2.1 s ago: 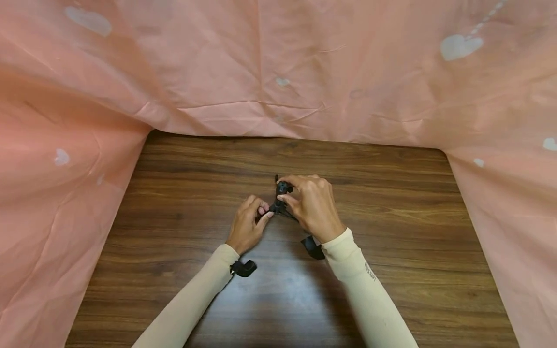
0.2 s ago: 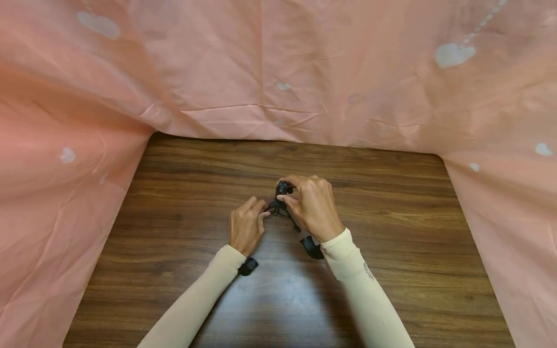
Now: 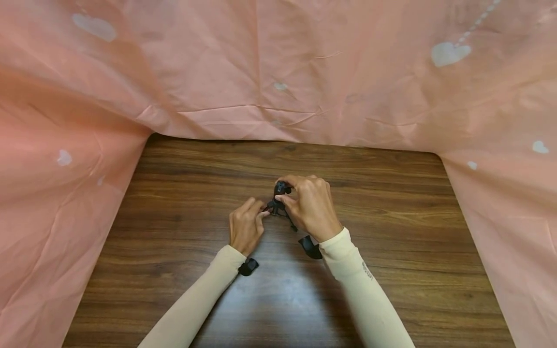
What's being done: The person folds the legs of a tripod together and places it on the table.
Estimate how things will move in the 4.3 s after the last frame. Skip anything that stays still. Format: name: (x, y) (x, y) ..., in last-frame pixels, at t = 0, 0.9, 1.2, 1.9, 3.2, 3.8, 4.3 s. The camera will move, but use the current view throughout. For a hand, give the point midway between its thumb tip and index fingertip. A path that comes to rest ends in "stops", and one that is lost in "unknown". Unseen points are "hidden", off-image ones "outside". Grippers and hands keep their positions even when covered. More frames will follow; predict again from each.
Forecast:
left hand: (274, 210) (275, 205) (276, 204) (266, 199) (291, 189) stops
right hand: (282, 189) (281, 189) (281, 188) (287, 187) (289, 214) stops

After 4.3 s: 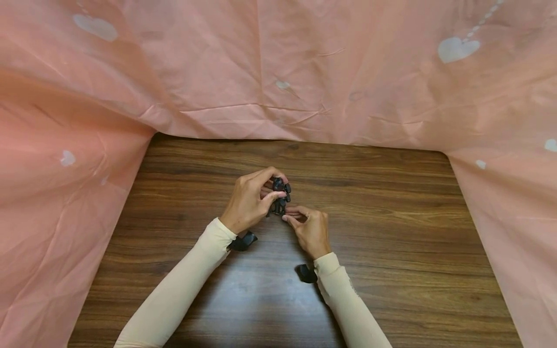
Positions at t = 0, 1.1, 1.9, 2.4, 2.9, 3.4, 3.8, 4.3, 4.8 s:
right hand: (289, 212) (301, 212) (298, 211) (297, 212) (293, 215) (284, 216) (289, 216) (300, 215) (299, 215)

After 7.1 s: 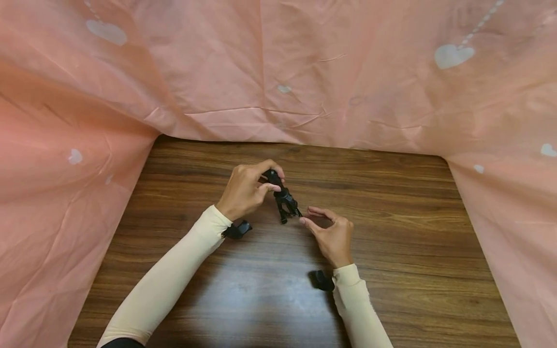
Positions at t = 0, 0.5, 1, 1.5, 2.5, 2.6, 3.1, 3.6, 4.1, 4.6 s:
black mini tripod: (284, 197) (281, 191) (278, 191) (278, 194) (279, 209) (278, 210) (277, 219) stops
left hand: (288, 182) (272, 173) (262, 174) (256, 182) (257, 206) (257, 208) (258, 215) stops
right hand: (309, 214) (305, 209) (304, 208) (311, 207) (314, 214) (314, 215) (310, 221) (309, 224) stops

